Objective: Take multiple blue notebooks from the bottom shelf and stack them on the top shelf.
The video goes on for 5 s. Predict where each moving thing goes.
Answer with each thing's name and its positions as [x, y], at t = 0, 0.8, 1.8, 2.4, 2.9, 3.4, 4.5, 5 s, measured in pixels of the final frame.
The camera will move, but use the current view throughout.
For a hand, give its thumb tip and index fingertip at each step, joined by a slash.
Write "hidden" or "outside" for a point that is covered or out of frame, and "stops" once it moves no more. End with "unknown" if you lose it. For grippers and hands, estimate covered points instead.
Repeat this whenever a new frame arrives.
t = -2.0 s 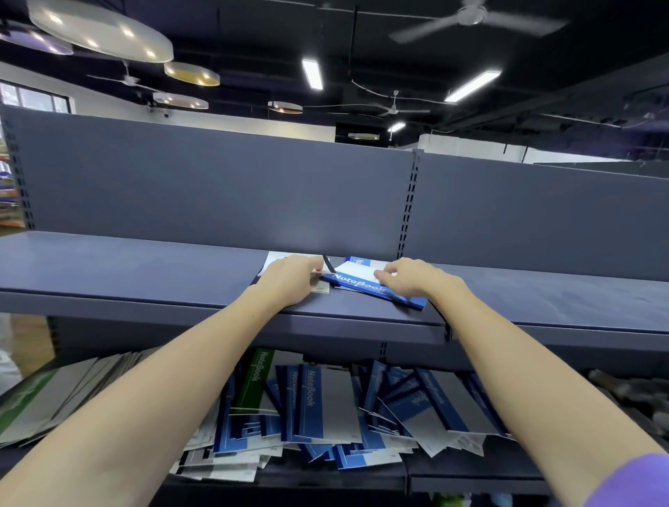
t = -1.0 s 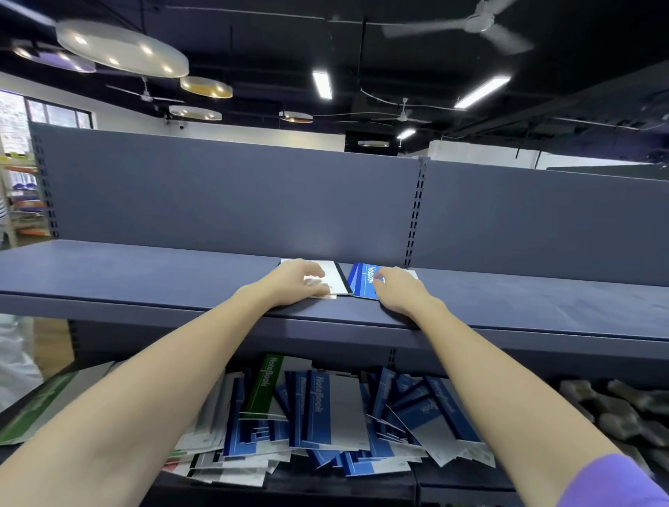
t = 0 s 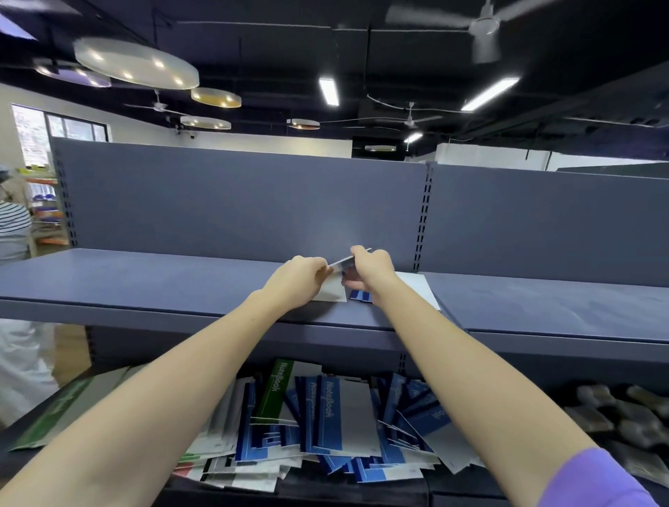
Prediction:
gray and white notebook: [337, 263] [320, 281] [318, 281] [323, 280] [317, 276] stops
blue and white notebook: [402, 289] [402, 289] [387, 281] [385, 283] [389, 287] [388, 284] [386, 283] [397, 284]
left hand: [326, 268]/[315, 281] [299, 280]/[299, 287] [311, 290]/[311, 292] [316, 290]/[314, 293] [361, 285]/[353, 289] [369, 295]/[357, 292] [364, 291]/[363, 284] [393, 361]/[388, 355]
right hand: [353, 250]/[353, 263] [354, 274]/[353, 280] [356, 291]/[367, 286] [361, 292]/[372, 289] [415, 278]/[422, 290] [419, 286]/[412, 288] [411, 297]/[402, 298] [422, 363]/[418, 365]

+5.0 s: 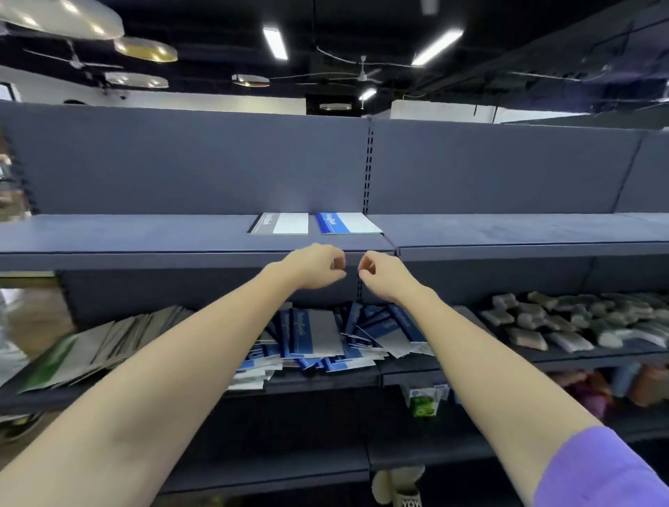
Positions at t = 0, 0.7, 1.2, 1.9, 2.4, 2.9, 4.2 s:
green and white notebook: [261, 322] [261, 322] [262, 320] [249, 330] [264, 325] [302, 286] [290, 225]
blue and white notebook: [317, 332] [317, 332] [312, 330] [300, 330] [306, 334] [334, 303] [333, 228]
left hand: [343, 270]/[340, 268] [287, 365]/[286, 350] [260, 352]/[259, 328] [244, 353]/[256, 343] [242, 340]/[255, 323] [278, 301]/[299, 285] [262, 225]/[285, 213]
right hand: [365, 271]/[362, 274] [326, 369]/[326, 362] [289, 361]/[305, 339] [305, 349]/[307, 344] [330, 330]/[323, 328] [348, 296]/[345, 281] [360, 233]/[335, 219]

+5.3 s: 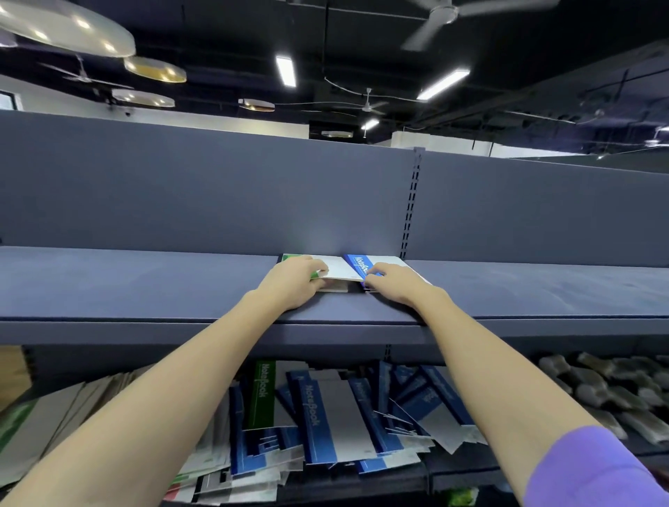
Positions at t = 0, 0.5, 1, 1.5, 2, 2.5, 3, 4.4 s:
green and white notebook: [322, 268] [326, 270] [377, 222] [469, 274] [461, 278] [455, 275] [461, 277] [459, 279]
blue and white notebook: [386, 271] [388, 277] [388, 277] [425, 279] [436, 278] [428, 276] [425, 279] [391, 279]
left hand: [323, 276]/[325, 268] [312, 273]/[318, 269] [334, 242]/[320, 234] [423, 274]/[418, 267] [432, 280]/[422, 289] [428, 282]/[424, 288] [439, 277]/[437, 280] [346, 458]/[337, 433]
right hand: [369, 280]/[366, 277] [343, 287]/[336, 268] [419, 257]/[394, 233] [507, 282]/[474, 264] [470, 282]/[462, 285] [470, 282]/[457, 281] [483, 279]/[468, 279] [385, 453]/[384, 430]

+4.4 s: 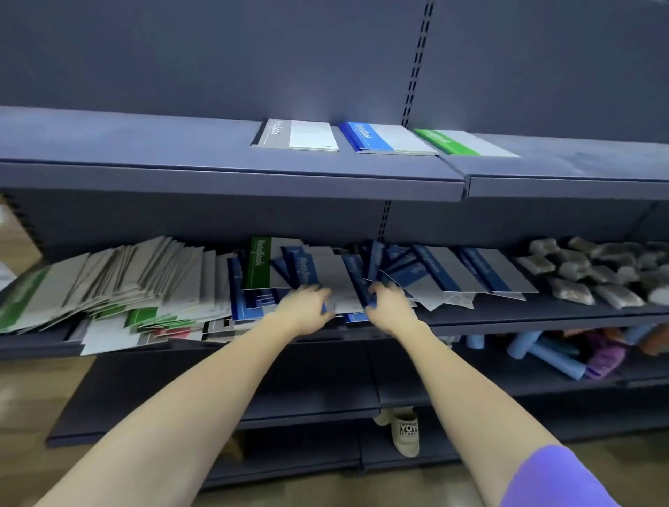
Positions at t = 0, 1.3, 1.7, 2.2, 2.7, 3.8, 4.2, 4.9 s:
blue and white notebook: [257, 291] [230, 288] [229, 287] [205, 308] [220, 305] [351, 59] [381, 54] [393, 135]
green and white notebook: [272, 262] [269, 261] [263, 263] [265, 292] [276, 298] [425, 66] [466, 64] [464, 141]
left hand: [335, 310]/[328, 292] [222, 320]/[236, 296] [218, 310]/[227, 282] [195, 343]/[207, 308] [203, 320]/[224, 306] [322, 25]/[349, 20] [348, 66]/[383, 48] [442, 147]/[406, 153]
right hand: [371, 307]/[372, 291] [287, 311]/[282, 296] [269, 317]/[269, 292] [273, 327]/[266, 301] [288, 315]/[265, 299] [523, 47]/[511, 1] [543, 69]/[517, 43] [488, 149]/[467, 151]

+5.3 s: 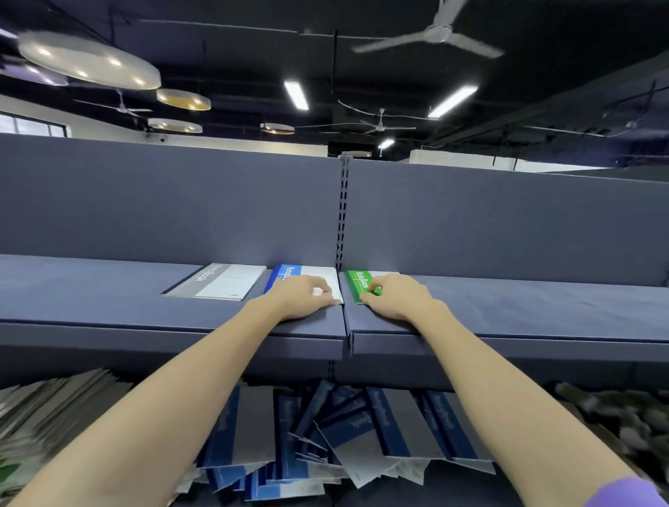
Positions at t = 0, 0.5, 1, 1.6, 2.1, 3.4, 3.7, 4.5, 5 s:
blue and white notebook: [355, 446] [355, 446] [355, 446] [355, 446] [355, 446] [361, 472] [353, 486] [305, 398] [305, 284]
blue and white notebook: [403, 422] [403, 422] [403, 422] [403, 422] [403, 422] [410, 467] [400, 481] [378, 385] [389, 248]
left hand: [335, 296]/[330, 294] [330, 295]/[328, 294] [391, 315]/[387, 319] [296, 466]/[306, 436] [294, 485]/[302, 449] outside/[357, 484] outside [249, 395]/[287, 373] [234, 260]/[249, 250]
right hand: [366, 294]/[368, 295] [363, 292]/[366, 292] [441, 320]/[445, 323] [355, 476]/[367, 445] [341, 485]/[356, 453] outside/[405, 484] outside [422, 453]/[393, 395] [422, 305]/[394, 263]

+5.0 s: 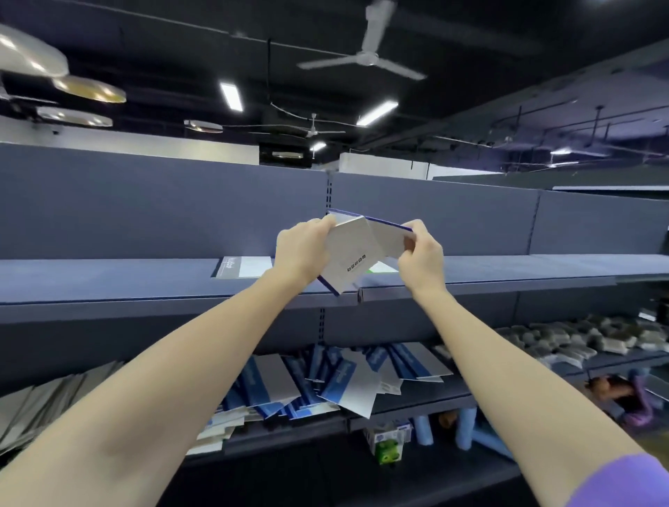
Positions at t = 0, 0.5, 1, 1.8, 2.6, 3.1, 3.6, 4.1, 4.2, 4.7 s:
blue and white notebook: [347, 253] [322, 227] [318, 263] hidden hidden hidden hidden hidden hidden hidden
blue and white notebook: [384, 232] [360, 228] [340, 245] [309, 262] stops
blue and white notebook: [352, 384] [352, 384] [352, 384] [352, 384] [352, 384] [352, 384] [352, 379] [361, 380] [367, 380] [380, 380]
left hand: [311, 240]/[324, 233] [290, 237]/[308, 222] [303, 271]/[316, 263] [282, 246]/[282, 243] [306, 264]/[301, 264] [308, 392]/[307, 383] [295, 409]/[292, 391] [319, 388]/[310, 376] [328, 385]/[318, 371] [351, 383]/[340, 378]
right hand: [415, 257]/[399, 236] [393, 246]/[381, 229] [368, 256]/[353, 240] [304, 270]/[298, 266] [334, 269]/[338, 271] [354, 397]/[353, 385] [338, 423]/[344, 391] [366, 404]/[362, 387] [368, 393]/[370, 383] [374, 397]/[372, 382]

